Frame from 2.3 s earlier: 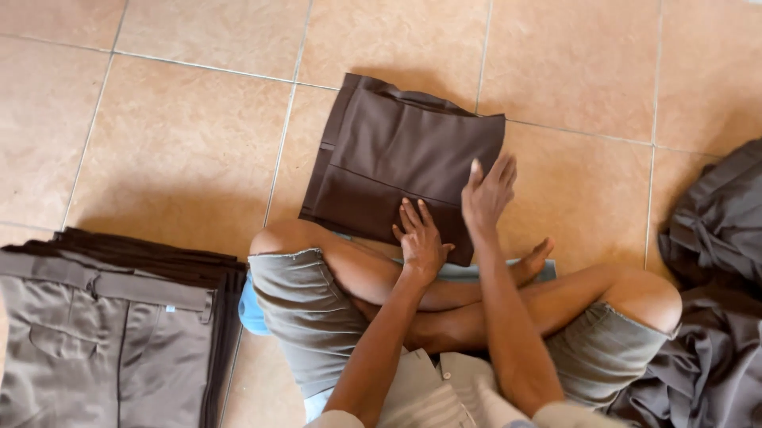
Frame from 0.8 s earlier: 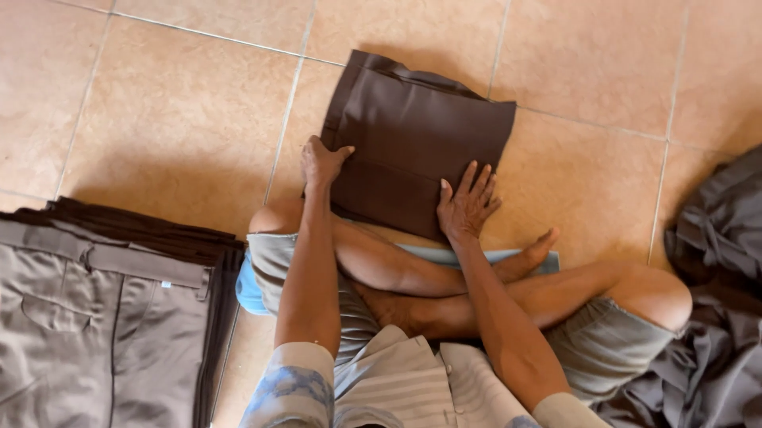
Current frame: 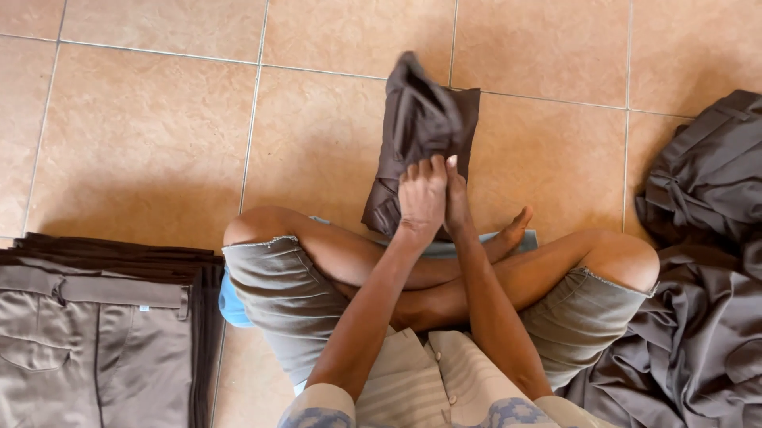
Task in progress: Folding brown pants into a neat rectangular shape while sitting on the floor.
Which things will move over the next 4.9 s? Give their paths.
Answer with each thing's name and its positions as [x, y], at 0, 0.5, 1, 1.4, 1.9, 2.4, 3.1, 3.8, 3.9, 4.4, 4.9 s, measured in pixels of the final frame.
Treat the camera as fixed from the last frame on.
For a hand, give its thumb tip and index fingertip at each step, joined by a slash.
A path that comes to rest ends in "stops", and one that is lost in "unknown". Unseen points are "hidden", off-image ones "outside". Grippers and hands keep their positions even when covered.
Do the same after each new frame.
folded brown pants: [421, 149] [425, 144] [429, 110] [405, 145] [403, 146] [416, 145] [416, 145] [419, 143] [418, 147] [409, 138] [412, 137]
left hand: [449, 168]/[434, 166] [474, 276]/[474, 268] [413, 216]/[413, 210] [426, 244]/[422, 230] [332, 192]/[318, 184] [408, 187]/[398, 151] [408, 189]/[396, 155] [390, 182]/[344, 157] [389, 182]/[342, 157] [366, 179]/[332, 155] [356, 206]/[332, 177]
right hand: [456, 164]/[432, 168] [419, 146]/[425, 137] [498, 125]/[505, 104] [468, 178]/[489, 179] [480, 177]/[487, 184] [458, 152]/[459, 130] [462, 138]/[461, 122] [435, 152]/[447, 126] [448, 152]/[466, 128] [475, 165]/[498, 155] [437, 203]/[470, 169]

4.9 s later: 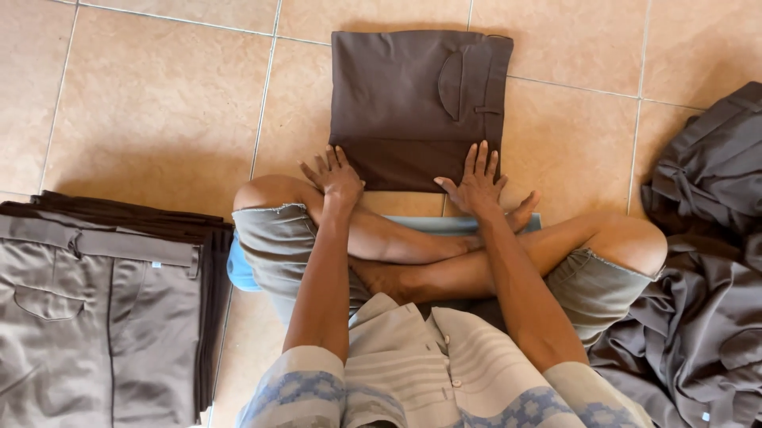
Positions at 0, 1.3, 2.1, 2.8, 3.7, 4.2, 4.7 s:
folded brown pants: [418, 111] [420, 129] [416, 128] [418, 123] [428, 119] stops
left hand: [358, 178]/[336, 148] [379, 157]/[353, 124] [382, 155]/[353, 128] [347, 136]/[322, 125] [398, 143]/[359, 106] [362, 129]/[328, 119] [363, 129]/[332, 124]
right hand: [438, 178]/[473, 147] [472, 154]/[498, 140] [482, 150]/[500, 154] [481, 148]/[506, 153] [443, 149]/[480, 123] [480, 147]/[512, 148] [483, 145]/[510, 151]

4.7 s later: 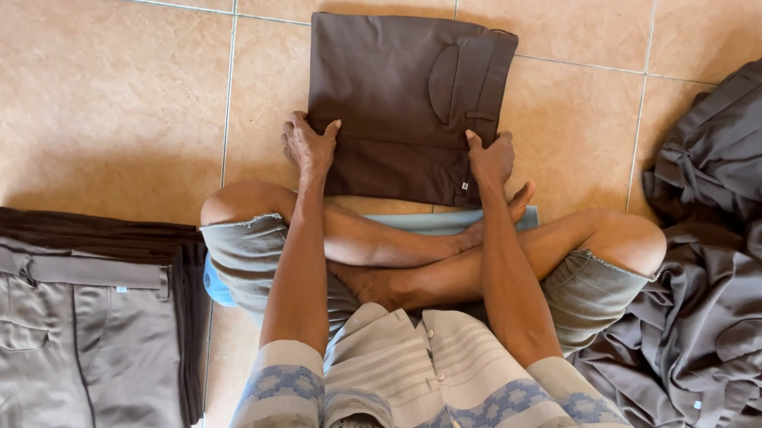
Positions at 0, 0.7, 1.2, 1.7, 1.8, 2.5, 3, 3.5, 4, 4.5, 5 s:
folded brown pants: [407, 109] [408, 115] [381, 144] [43, 326] outside outside outside outside [4, 390] stops
left hand: [339, 123]/[306, 119] [339, 129]/[318, 120] [328, 150]/[309, 130] [102, 319]/[76, 307] [39, 388]/[7, 382] outside outside outside [146, 282]/[74, 286] [443, 189]/[430, 130] [645, 351]/[688, 320]
right hand: [466, 135]/[494, 140] [466, 134]/[490, 134] [468, 122]/[476, 117] [270, 144]/[276, 128] [187, 183]/[189, 161] [49, 311]/[38, 292] [33, 330]/[3, 305] [45, 322]/[12, 297] [223, 184]/[223, 142] [548, 219]/[596, 203] [617, 376]/[679, 407]

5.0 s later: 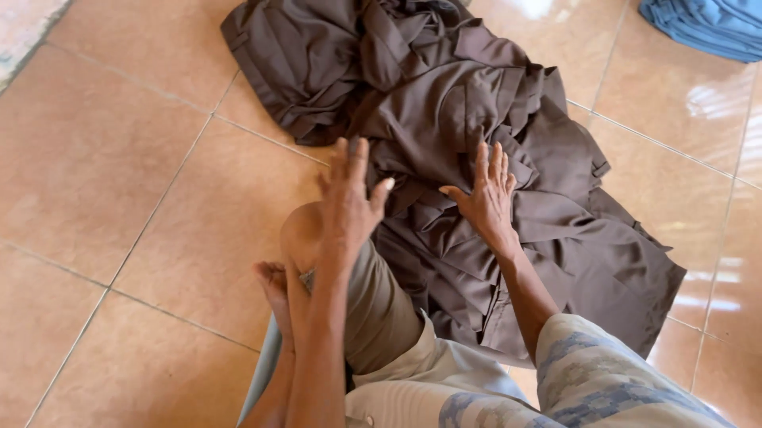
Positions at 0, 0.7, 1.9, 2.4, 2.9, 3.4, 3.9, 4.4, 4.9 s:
loose brown pants: [458, 172] [441, 183] [366, 185] [215, 218] [184, 318] [145, 340] [109, 400] outside [168, 349]
left hand: [388, 184]/[361, 141] [430, 201]/[387, 165] [299, 188]/[294, 195] [129, 282]/[97, 286] [161, 420]/[155, 424] outside outside [154, 395]/[125, 418] [189, 418]/[185, 400]
right hand: [439, 190]/[481, 145] [394, 249]/[406, 251] [414, 202]/[426, 199] [275, 174]/[264, 151] [252, 297]/[221, 260] [219, 259]/[198, 245] [208, 331]/[182, 282] outside [202, 333]/[177, 307]

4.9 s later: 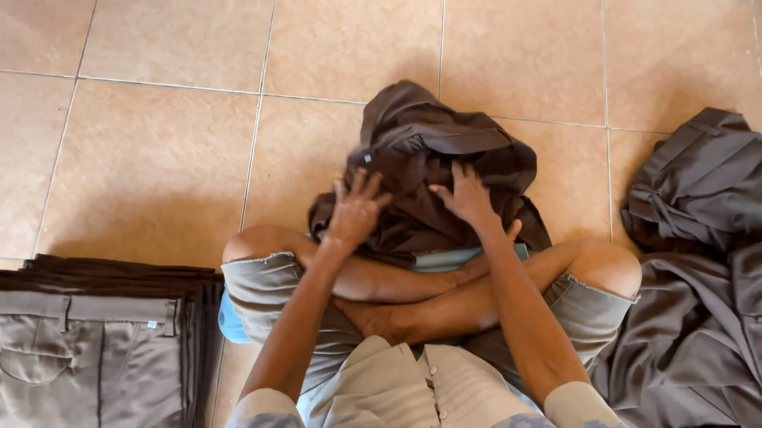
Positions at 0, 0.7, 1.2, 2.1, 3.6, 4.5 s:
loose brown pants: [429, 172] [410, 182] [424, 185] [444, 190] [402, 185] [436, 186]
left hand: [372, 207]/[384, 198] [361, 202]/[362, 203] [441, 258]/[444, 259] [449, 245]/[433, 216] [277, 182]/[277, 182] [475, 179]/[479, 169]
right hand: [436, 191]/[451, 163] [470, 206]/[474, 196] [408, 206]/[432, 203] [471, 218]/[466, 206] [463, 252]/[474, 230] [493, 206]/[491, 192]

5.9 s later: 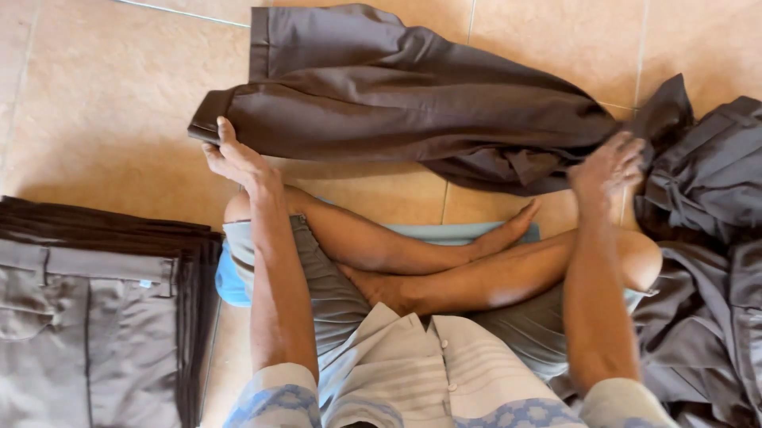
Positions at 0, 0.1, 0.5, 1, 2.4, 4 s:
loose brown pants: [417, 105] [420, 105] [426, 104] [458, 99] [448, 130] [449, 122]
left hand: [218, 121]/[219, 122] [220, 113]/[216, 121] [225, 112]/[223, 113] [234, 109]/[232, 108] [222, 128]/[221, 132] [228, 124]/[220, 129]
right hand: [575, 167]/[618, 137] [528, 160]/[561, 137] [493, 156]/[509, 125] [542, 122]/[554, 113] [483, 213]/[483, 211] [483, 185]/[491, 181]

